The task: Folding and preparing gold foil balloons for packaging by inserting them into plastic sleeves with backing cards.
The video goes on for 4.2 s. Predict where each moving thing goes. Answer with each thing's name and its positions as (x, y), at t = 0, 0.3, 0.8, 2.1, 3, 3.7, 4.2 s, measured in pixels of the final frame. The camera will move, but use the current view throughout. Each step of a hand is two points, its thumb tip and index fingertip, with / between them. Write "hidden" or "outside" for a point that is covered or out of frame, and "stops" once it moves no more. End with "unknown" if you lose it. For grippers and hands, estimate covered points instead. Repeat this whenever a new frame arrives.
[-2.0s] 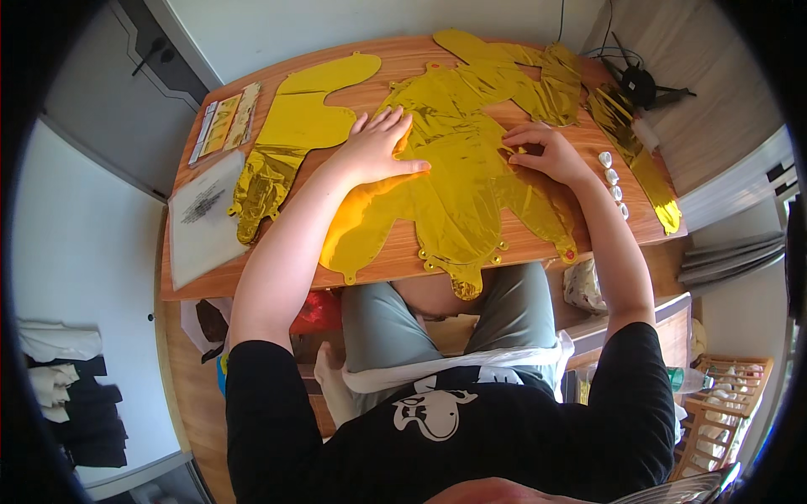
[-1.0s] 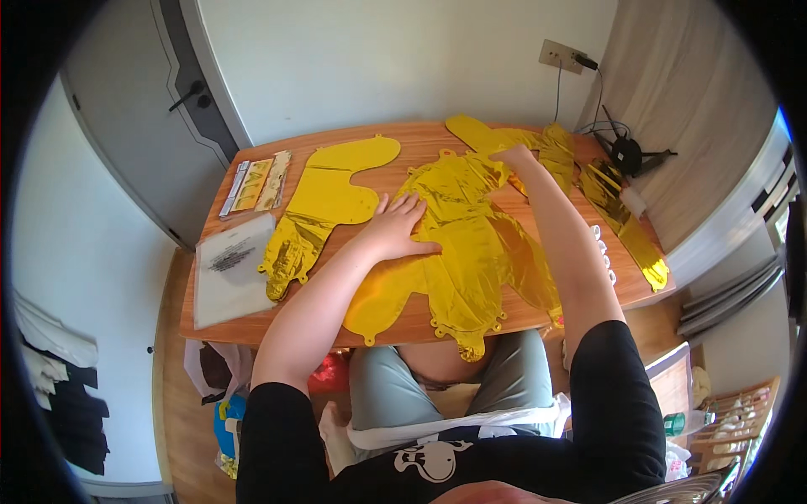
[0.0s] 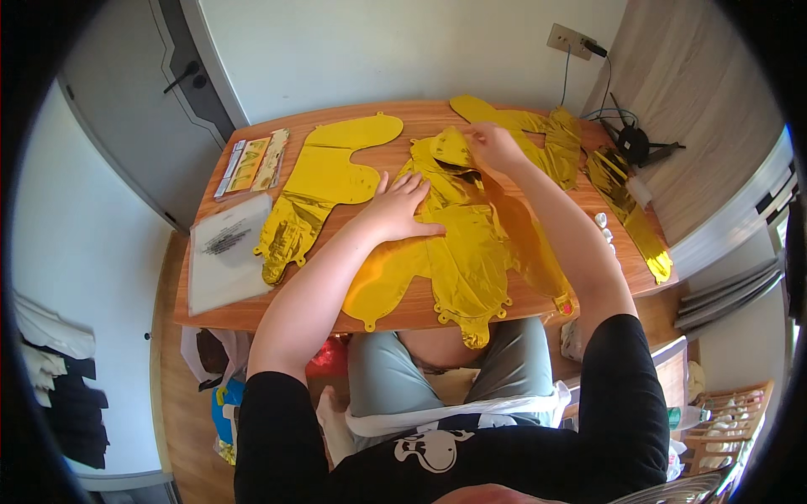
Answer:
right hand: (469, 144)/(465, 134) (468, 152)/(462, 133) (436, 169)/(427, 142) (452, 154)/(453, 145) (448, 158)/(450, 135) (454, 150)/(450, 138) (437, 173)/(431, 138)

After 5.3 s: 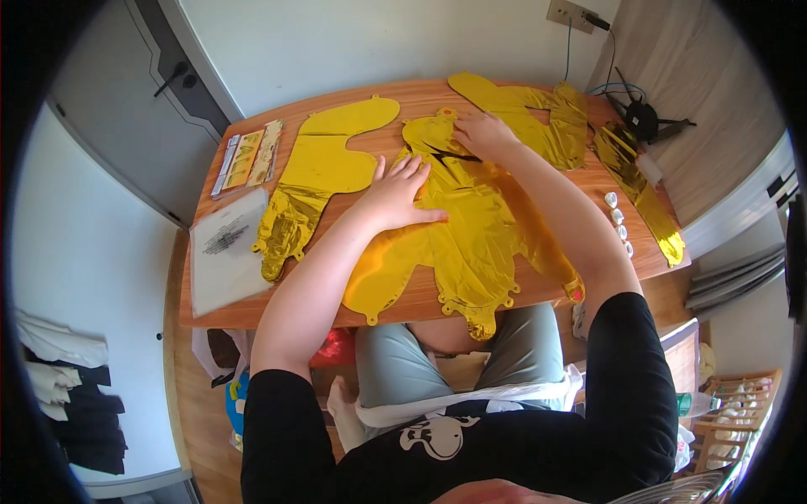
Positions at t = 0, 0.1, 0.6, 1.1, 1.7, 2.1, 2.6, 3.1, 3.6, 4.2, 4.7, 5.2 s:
large gold foil crown-shaped balloon: (462, 212) (462, 211) (462, 212) (461, 213) (460, 214) (466, 211) (464, 214) (457, 213) (458, 215) (453, 219) (443, 218) (437, 214)
right hand: (456, 136)/(459, 127) (456, 136)/(460, 127) (457, 143)/(451, 121) (445, 146)/(454, 113) (513, 178)/(531, 167) (559, 238)/(570, 227) (527, 208)/(514, 204) (491, 191)/(489, 182) (479, 195)/(478, 173) (463, 205)/(472, 168) (465, 205)/(463, 166) (460, 209)/(459, 167)

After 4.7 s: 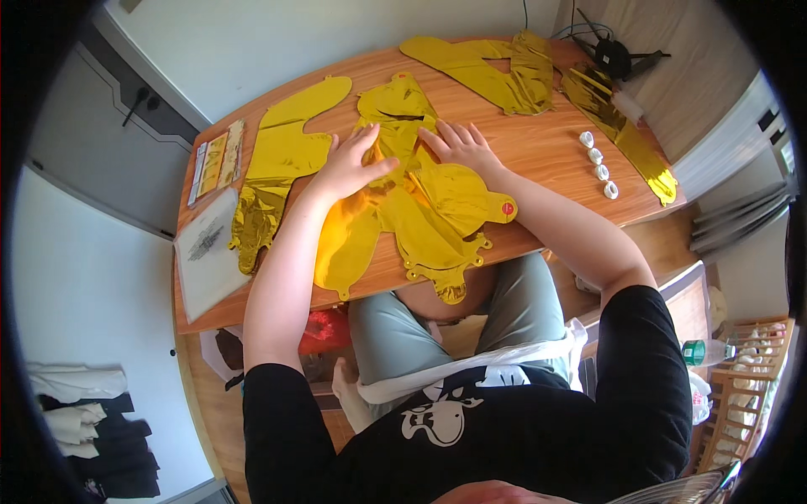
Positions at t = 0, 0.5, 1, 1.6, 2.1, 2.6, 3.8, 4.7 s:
left hand: (397, 164)/(374, 124) (276, 98)/(298, 87) (424, 100)/(422, 97) (430, 109)/(421, 101) (430, 115)/(424, 107) (431, 121)/(423, 105) (414, 213)/(408, 215) (433, 219)/(450, 199)
right hand: (432, 167)/(424, 128) (427, 171)/(419, 129) (443, 164)/(416, 129) (429, 159)/(407, 133) (435, 160)/(409, 134) (435, 161)/(416, 135) (411, 174)/(421, 131) (419, 180)/(423, 131)

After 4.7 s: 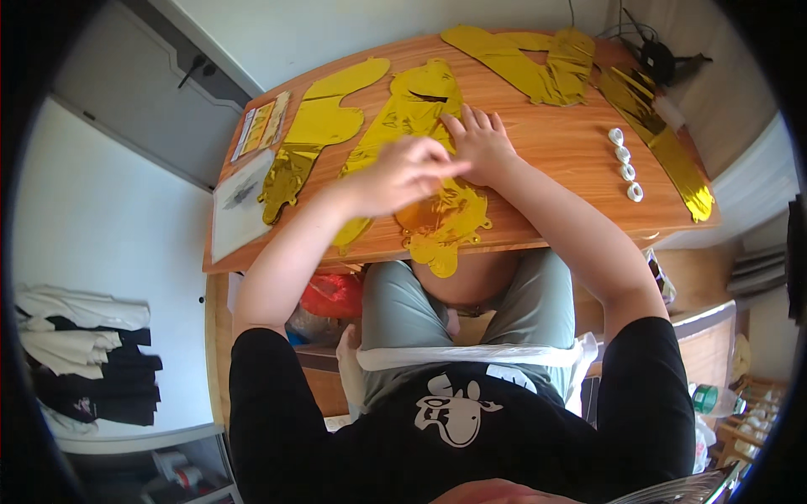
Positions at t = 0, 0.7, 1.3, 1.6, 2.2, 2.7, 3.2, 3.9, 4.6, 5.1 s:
left hand: (436, 195)/(455, 177) (399, 204)/(410, 195) (402, 198)/(419, 194) (429, 210)/(437, 170) (428, 214)/(428, 155) (427, 215)/(422, 149) (427, 214)/(430, 143) (360, 222)/(345, 187) (386, 151)/(364, 114) (407, 160)/(401, 117)
right hand: (436, 159)/(446, 114) (431, 151)/(448, 111) (434, 146)/(447, 110) (436, 143)/(446, 106) (438, 142)/(448, 107) (433, 148)/(448, 110) unknown

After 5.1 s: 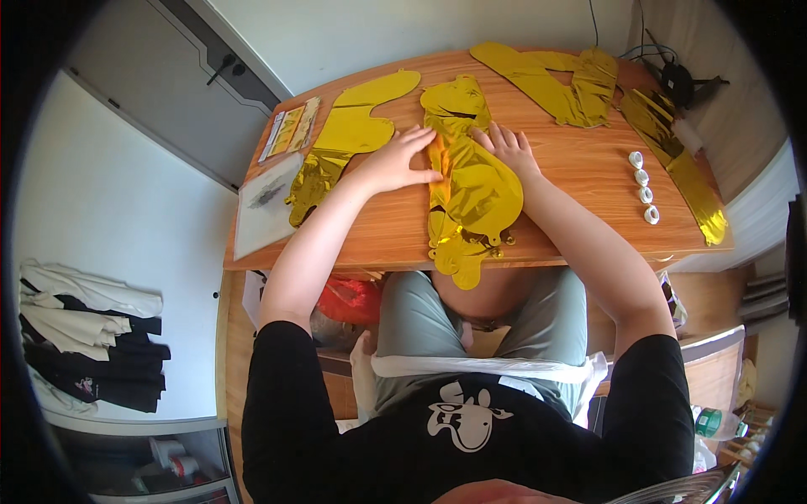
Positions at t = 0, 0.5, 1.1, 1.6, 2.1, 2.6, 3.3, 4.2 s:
left hand: (438, 172)/(434, 131) (443, 187)/(440, 134) (445, 186)/(444, 133) (444, 186)/(445, 136) (438, 180)/(445, 136) (438, 166)/(440, 128) (432, 165)/(432, 108) (471, 174)/(472, 137)
right hand: (479, 174)/(474, 125) (482, 167)/(486, 134) (494, 145)/(494, 139) (481, 153)/(474, 144) (457, 215)/(437, 208) (452, 224)/(433, 215) (450, 232)/(439, 218) (448, 230)/(434, 218)

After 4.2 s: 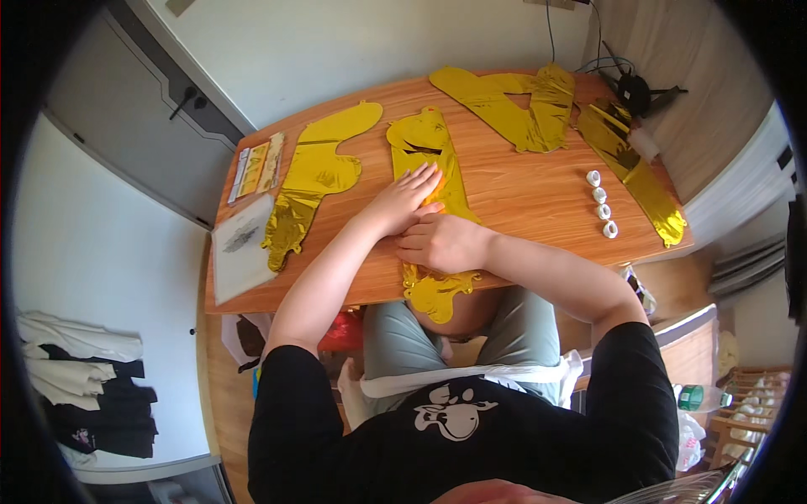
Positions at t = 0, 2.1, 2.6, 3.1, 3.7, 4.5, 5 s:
large gold foil crown-shaped balloon: (431, 209) (433, 208) (435, 209) (436, 209) (437, 208) (437, 226) (437, 248)
left hand: (439, 206)/(437, 169) (450, 205)/(446, 170) (457, 225)/(445, 168) (456, 227)/(445, 170) (457, 227)/(444, 169) (452, 247)/(458, 192) (428, 219)/(424, 177)
right hand: (422, 264)/(408, 254) (447, 263)/(432, 247) (457, 253)/(453, 243) (463, 269)/(463, 214) (469, 254)/(464, 210) (488, 272)/(467, 248) (483, 292)/(459, 276)

